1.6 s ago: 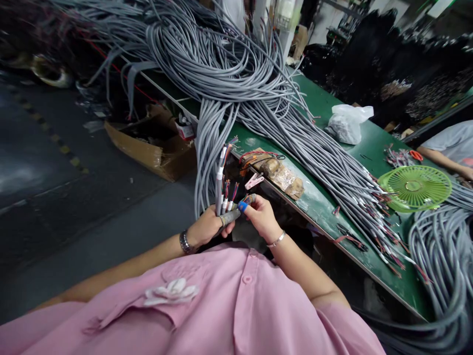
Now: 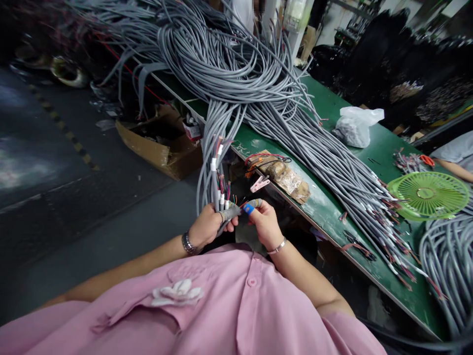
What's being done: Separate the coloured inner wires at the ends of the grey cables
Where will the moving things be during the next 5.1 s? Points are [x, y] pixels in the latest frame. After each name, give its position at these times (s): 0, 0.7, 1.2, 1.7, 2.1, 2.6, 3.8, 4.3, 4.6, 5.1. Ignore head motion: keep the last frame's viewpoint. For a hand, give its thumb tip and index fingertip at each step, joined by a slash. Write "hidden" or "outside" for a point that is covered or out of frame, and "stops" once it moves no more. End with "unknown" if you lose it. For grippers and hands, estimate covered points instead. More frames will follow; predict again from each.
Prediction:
bunch of grey cables with coloured wire ends: [217, 187] [224, 180] [237, 174] [238, 177] [232, 177] [233, 176] [221, 177] [223, 178] [221, 179] [217, 180]
left hand: [239, 210]/[236, 215] [241, 206]/[235, 212] [249, 201]/[245, 202] [249, 202]/[245, 205] [246, 202]/[240, 207] [248, 200]/[245, 204] [246, 198]/[242, 203] stops
right hand: [246, 206]/[248, 208] [273, 195]/[261, 199] [272, 178]/[257, 182] [272, 176]/[259, 182] [270, 178]/[257, 183] [270, 179]/[259, 184] [273, 182]/[261, 187] [268, 176]/[257, 178] [274, 178]/[256, 180] [272, 180]/[260, 184]

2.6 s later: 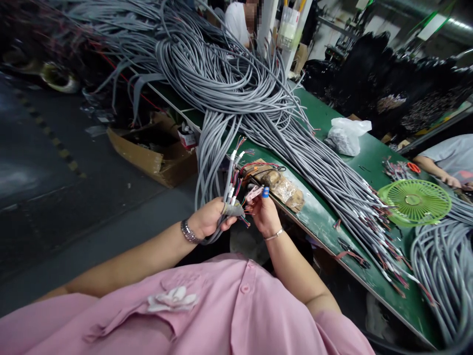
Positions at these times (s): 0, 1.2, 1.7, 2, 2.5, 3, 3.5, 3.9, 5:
bunch of grey cables with coloured wire ends: [228, 186] [216, 188] [218, 188] [215, 190] [212, 190] [214, 191] [209, 192] [209, 190] [217, 202]
left hand: [243, 210]/[239, 214] [241, 208]/[236, 214] [241, 209]/[239, 213] [240, 211]/[236, 215] [239, 208]/[236, 212] [241, 208]/[238, 211] [236, 209]/[235, 212] [238, 206]/[234, 208] [241, 227]/[237, 233]
right hand: [265, 189]/[254, 193] [268, 191]/[255, 196] [263, 185]/[252, 188] [269, 188]/[250, 190] [266, 190]/[255, 194] [263, 185]/[252, 188] [264, 187]/[252, 190] [262, 187]/[253, 190] [239, 219]/[242, 220]

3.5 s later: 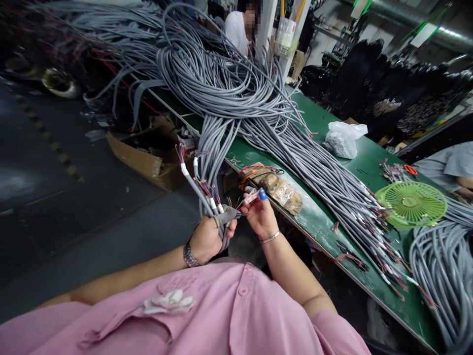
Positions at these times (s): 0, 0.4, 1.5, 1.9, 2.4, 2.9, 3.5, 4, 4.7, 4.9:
bunch of grey cables with coloured wire ends: [208, 195] [207, 193] [215, 205] [212, 202] [212, 207] [204, 200] [201, 200] [200, 200] [212, 192] [214, 191]
left hand: [235, 212]/[233, 215] [236, 209]/[232, 211] [239, 230]/[235, 236] [238, 223]/[236, 226] [238, 227]/[235, 233] [231, 217]/[230, 221] [230, 215]/[229, 220] [228, 213]/[227, 218] [237, 212]/[234, 217] [239, 211]/[236, 216]
right hand: [262, 190]/[250, 193] [260, 190]/[251, 193] [237, 222]/[241, 223] [245, 223]/[245, 221] [235, 219]/[238, 220] [236, 212]/[236, 213] [233, 211]/[234, 213] [235, 215]/[237, 217] [259, 195]/[252, 201] [262, 193]/[251, 198]

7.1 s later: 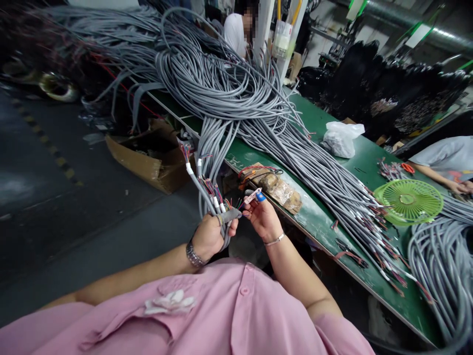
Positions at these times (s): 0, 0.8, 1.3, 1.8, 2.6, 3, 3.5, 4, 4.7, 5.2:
bunch of grey cables with coloured wire ends: [208, 194] [212, 195] [209, 197] [208, 194] [209, 197] [210, 205] [211, 206] [218, 208] [210, 203] [210, 197]
left hand: [237, 211]/[235, 214] [239, 210]/[237, 216] [237, 213]/[236, 216] [238, 208]/[237, 213] [237, 211]/[236, 216] [238, 223]/[236, 227] [237, 226]/[234, 230] [242, 231]/[239, 236] [238, 220]/[236, 225] [238, 215]/[236, 220]
right hand: [259, 192]/[250, 195] [260, 194]/[253, 193] [261, 193]/[253, 195] [259, 194]/[256, 199] [266, 192]/[252, 198] [242, 220]/[244, 218] [244, 220]/[243, 218] [236, 217]/[239, 219] [239, 213]/[242, 215] [246, 211]/[248, 215]

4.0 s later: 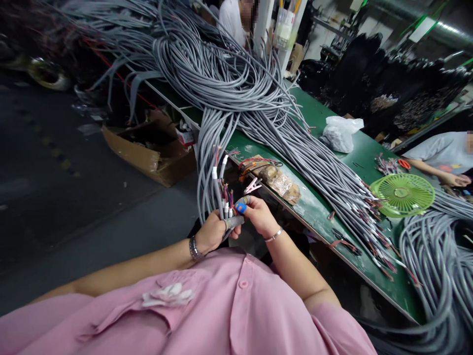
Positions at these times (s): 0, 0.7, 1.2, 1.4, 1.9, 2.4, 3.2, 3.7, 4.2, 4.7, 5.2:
bunch of grey cables with coloured wire ends: [220, 196] [212, 191] [212, 186] [211, 187] [219, 179] [220, 180] [214, 182] [213, 182] [209, 181] [212, 182] [212, 185]
left hand: [242, 219]/[240, 224] [239, 208]/[237, 214] [239, 203]/[237, 208] [238, 205]/[237, 209] [240, 199]/[241, 204] [243, 200]/[242, 204] [242, 200]/[242, 204] [240, 201]/[240, 206] [239, 196]/[237, 200] [241, 197]/[239, 201] [238, 199]/[241, 203]
right hand: [237, 205]/[240, 208] [240, 202]/[242, 204] [247, 201]/[248, 204] [262, 190]/[252, 199] [262, 180]/[251, 187] [265, 179]/[251, 186] [262, 179]/[253, 183] [267, 180]/[251, 186] [262, 184]/[256, 189] [262, 180]/[254, 184] [268, 186]/[255, 191]

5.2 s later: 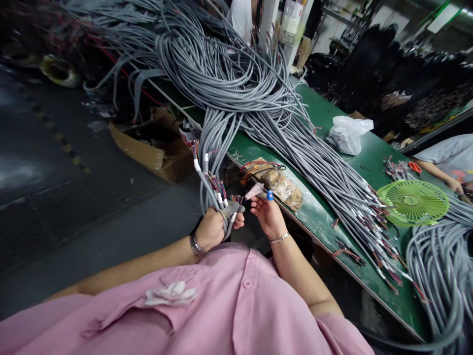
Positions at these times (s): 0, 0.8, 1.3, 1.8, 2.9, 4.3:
bunch of grey cables with coloured wire ends: [211, 190] [228, 200] [218, 196] [225, 198] [212, 194] [210, 193]
left hand: [238, 205]/[241, 209] [246, 225]/[242, 237] [241, 217]/[239, 223] [243, 222]/[239, 229] [235, 216]/[233, 222] [236, 213]/[234, 220]
right hand: [269, 191]/[257, 195] [238, 213]/[240, 209] [242, 211]/[245, 212] [237, 214]/[243, 214] [237, 211]/[238, 207] [240, 207]/[240, 209]

